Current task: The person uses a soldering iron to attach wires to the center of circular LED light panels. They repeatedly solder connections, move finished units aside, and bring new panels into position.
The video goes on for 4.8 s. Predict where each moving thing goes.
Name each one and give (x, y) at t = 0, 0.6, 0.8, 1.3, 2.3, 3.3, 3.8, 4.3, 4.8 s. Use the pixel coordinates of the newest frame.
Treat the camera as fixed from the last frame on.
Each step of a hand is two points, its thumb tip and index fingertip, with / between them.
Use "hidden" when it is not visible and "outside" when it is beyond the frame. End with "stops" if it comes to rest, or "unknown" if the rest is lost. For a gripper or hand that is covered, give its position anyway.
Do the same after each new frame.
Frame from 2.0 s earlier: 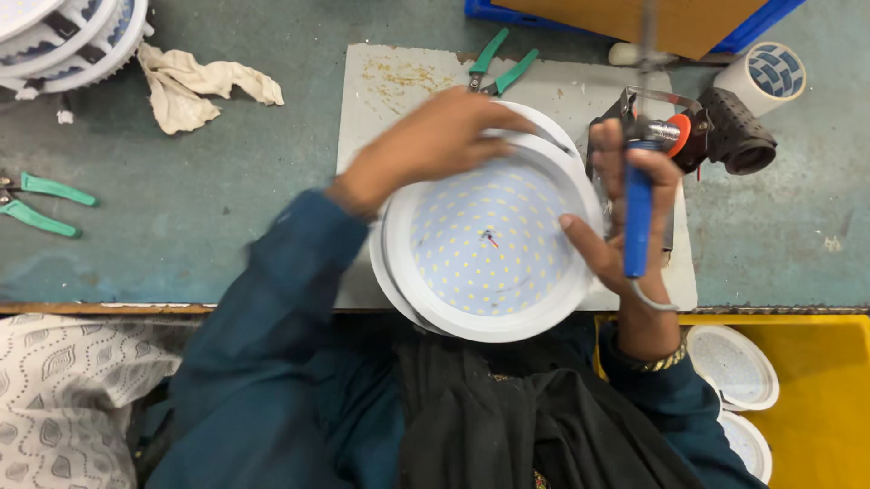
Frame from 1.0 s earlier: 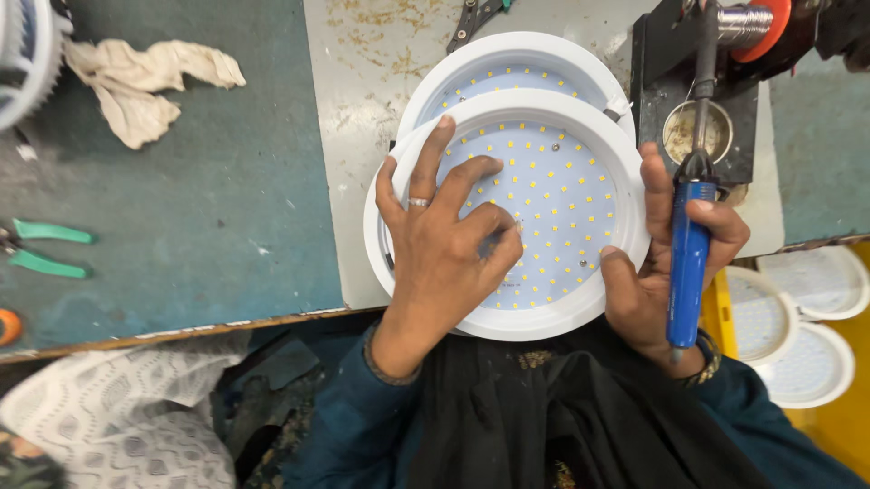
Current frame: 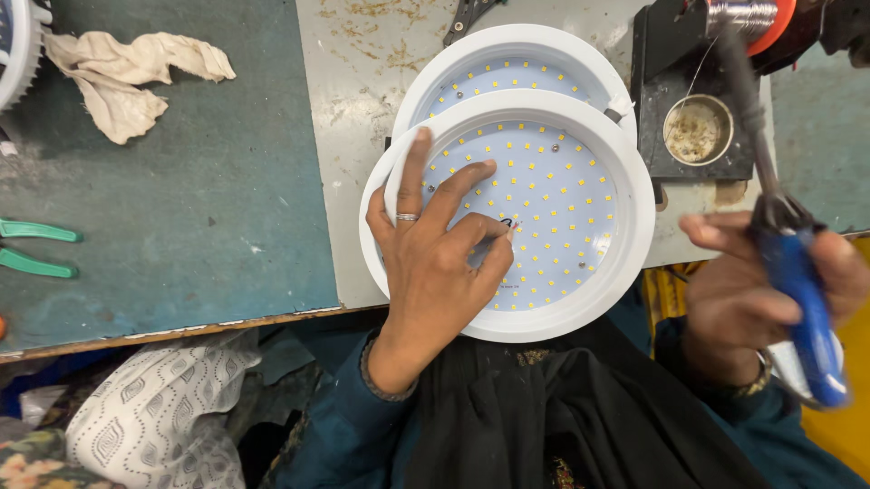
blue-handled soldering iron: (786, 244) (722, 283) (702, 284) (741, 284) (681, 255) (626, 190) (617, 170) (622, 171) (675, 174)
round white LED panel: (519, 217) (472, 239) (463, 241) (457, 247) hidden (235, 13) stops
round white LED panel: (371, 231) (371, 231) (371, 231) (371, 231) (371, 231) (481, 225) (487, 217) (489, 217) (494, 217)
left hand: (500, 239)/(493, 250) (493, 243)/(480, 253) stops
right hand: (783, 304)/(823, 232) (731, 283)/(728, 257) (698, 286)/(694, 260) (763, 279)/(804, 257) (668, 300)/(703, 247) (586, 223)/(605, 195) (593, 207)/(597, 174) (598, 211)/(601, 172) (617, 208)/(655, 179)

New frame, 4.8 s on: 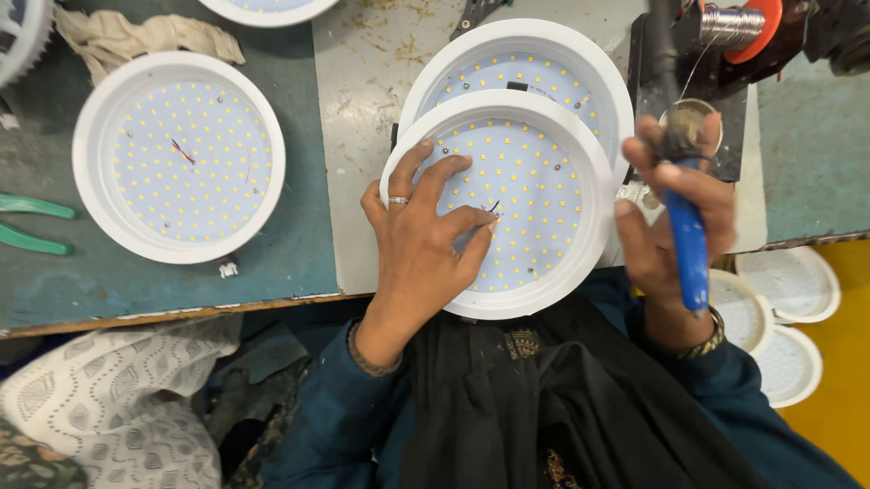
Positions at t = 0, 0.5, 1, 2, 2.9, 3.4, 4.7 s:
blue-handled soldering iron: (680, 170) (727, 261) (664, 260) (655, 266) (660, 265) (645, 267) (734, 240)
round white LED panel: (496, 205) (491, 206) (488, 206) (485, 211) (482, 209) (484, 209) (445, 227)
left hand: (487, 232)/(486, 230) (480, 232)/(475, 232) (478, 231)/(473, 229) (475, 231)/(469, 230) (476, 227)/(467, 228) (476, 229)/(468, 230) (373, 217)/(357, 160)
right hand: (621, 201)/(661, 172) (762, 269)/(772, 231) (658, 258)/(651, 241) (649, 266)/(659, 248) (656, 259)/(677, 232) (637, 266)/(645, 245) (770, 246)/(763, 208)

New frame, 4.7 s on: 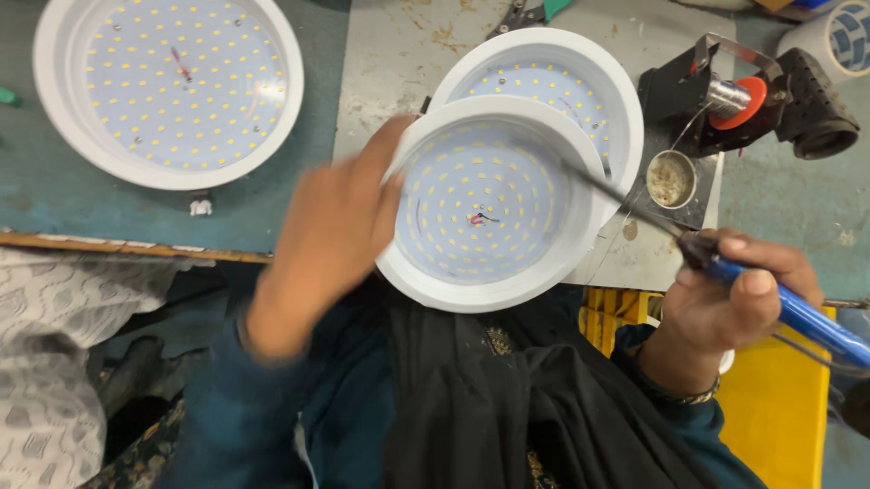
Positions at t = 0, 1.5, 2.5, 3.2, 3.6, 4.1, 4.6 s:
blue-handled soldering iron: (727, 269) (660, 182) (686, 291) (651, 277) (665, 284) (664, 196) (651, 183)
round white LED panel: (487, 205) (516, 200) (510, 202) (506, 202) (506, 203) (515, 201) hidden
left hand: (416, 179)/(420, 117) (510, 217)/(494, 215) (497, 220)/(488, 219) (490, 219)/(481, 221) (489, 219)/(481, 222) (452, 142)/(442, 111) unknown
right hand: (760, 277)/(754, 247) (595, 223)/(657, 187) (715, 292)/(718, 269) (660, 276)/(646, 261) (685, 281)/(683, 264) (641, 244)/(680, 191) (597, 213)/(655, 174)

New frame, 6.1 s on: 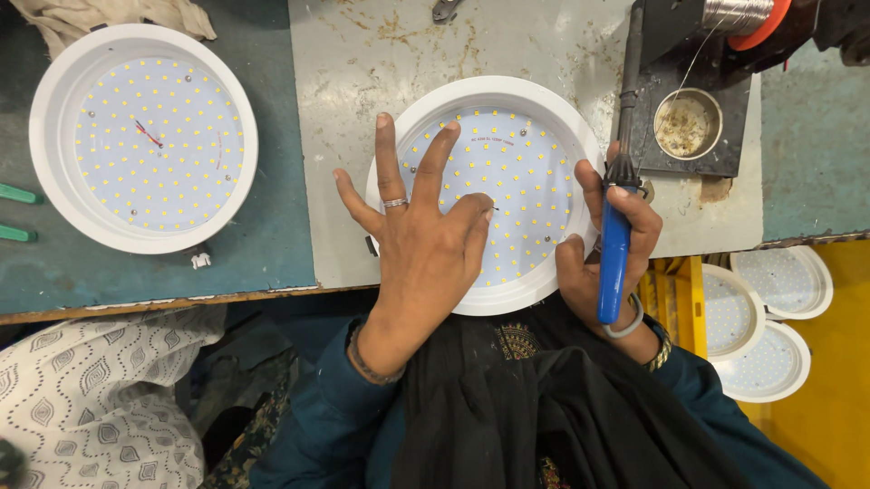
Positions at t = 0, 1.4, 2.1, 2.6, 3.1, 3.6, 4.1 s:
blue-handled soldering iron: (621, 190) (629, 199) (550, 177) (570, 169) (596, 163) (598, 165) (606, 173)
right hand: (574, 242)/(611, 196) (580, 243)/(617, 204) (541, 230)/(536, 179) (548, 227)/(552, 172) (557, 228)/(578, 173) (561, 220)/(584, 172) (565, 224)/(592, 179)

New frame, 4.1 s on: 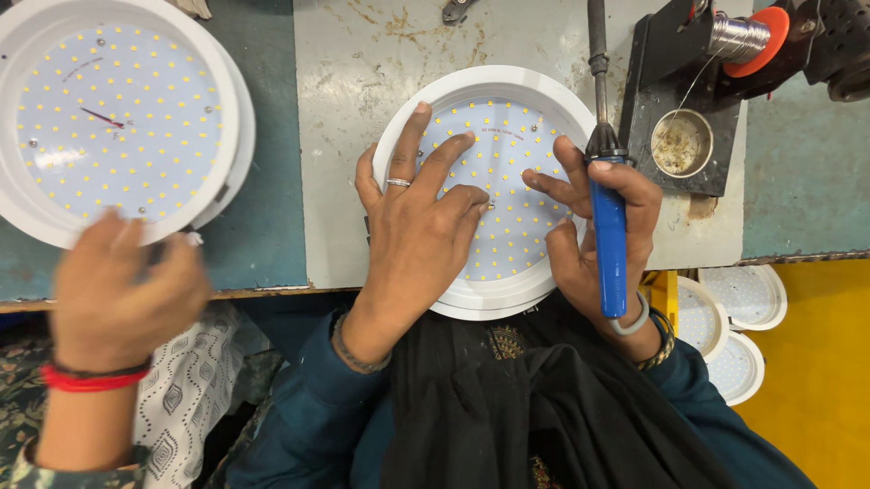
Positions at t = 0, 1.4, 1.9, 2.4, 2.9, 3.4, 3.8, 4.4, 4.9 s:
blue-handled soldering iron: (606, 170) (656, 252) (661, 258) (667, 255) (658, 260) (682, 251) (695, 150) (676, 208) (621, 157)
round white LED panel: (489, 185) (496, 182) (497, 183) (495, 182) (495, 182) (494, 179) outside stops
round white LED panel: (483, 315) (483, 315) (483, 315) (483, 315) (483, 315) (483, 315) (483, 315) (464, 169) (474, 194)
left hand: (483, 207)/(479, 207) (472, 208)/(467, 208) (470, 206)/(466, 210) (470, 203)/(466, 207) (468, 203)/(463, 209) (469, 201)/(464, 203) (460, 340)/(443, 267) (385, 169)/(346, 85) (470, 156)/(487, 114)
right hand: (561, 219)/(596, 173) (665, 245)/(653, 231) (671, 252)/(664, 231) (678, 249)/(710, 226) (667, 254)/(679, 228) (702, 246)/(725, 225) (690, 199)/(708, 132) (582, 233)/(673, 190) (567, 210)/(616, 151)

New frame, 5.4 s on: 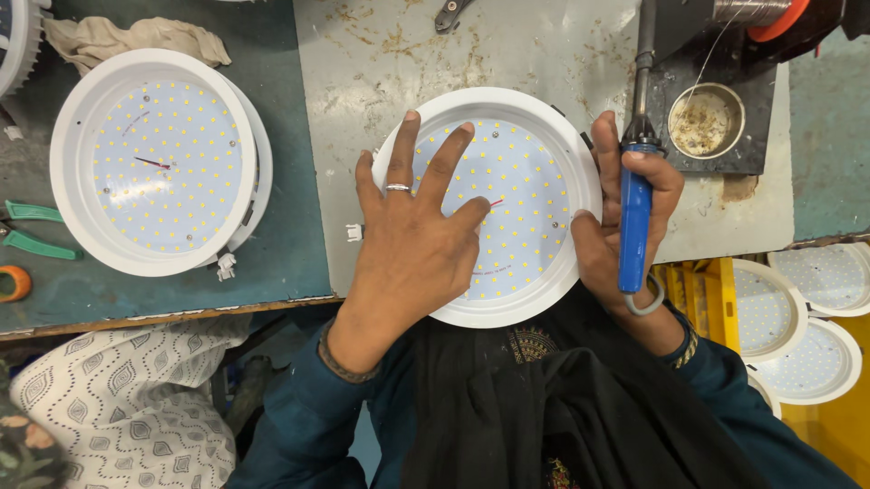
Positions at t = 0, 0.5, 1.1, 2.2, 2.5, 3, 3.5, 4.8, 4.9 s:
blue-handled soldering iron: (638, 156) (646, 161) (641, 181) (638, 183) (670, 200) (857, 321) (825, 294) (803, 225) (777, 219)
round white LED panel: (485, 208) (486, 211) (482, 212) (478, 213) (478, 217) (467, 225) (465, 221) (474, 232) (476, 229)
left hand: (468, 232)/(483, 213) (482, 233)/(476, 228) (490, 226)/(484, 228) (475, 231)/(464, 237) (474, 238)/(462, 235) (473, 237)/(461, 238) (471, 234)/(457, 235) (482, 241)/(472, 234) (478, 239)/(471, 236)
right hand: (581, 217)/(624, 169) (584, 219)/(633, 174) (577, 229)/(628, 194) (573, 229)/(626, 197) (601, 230)/(667, 205) outside (835, 275)/(811, 275) (861, 199)/(817, 218) (830, 194)/(789, 216)

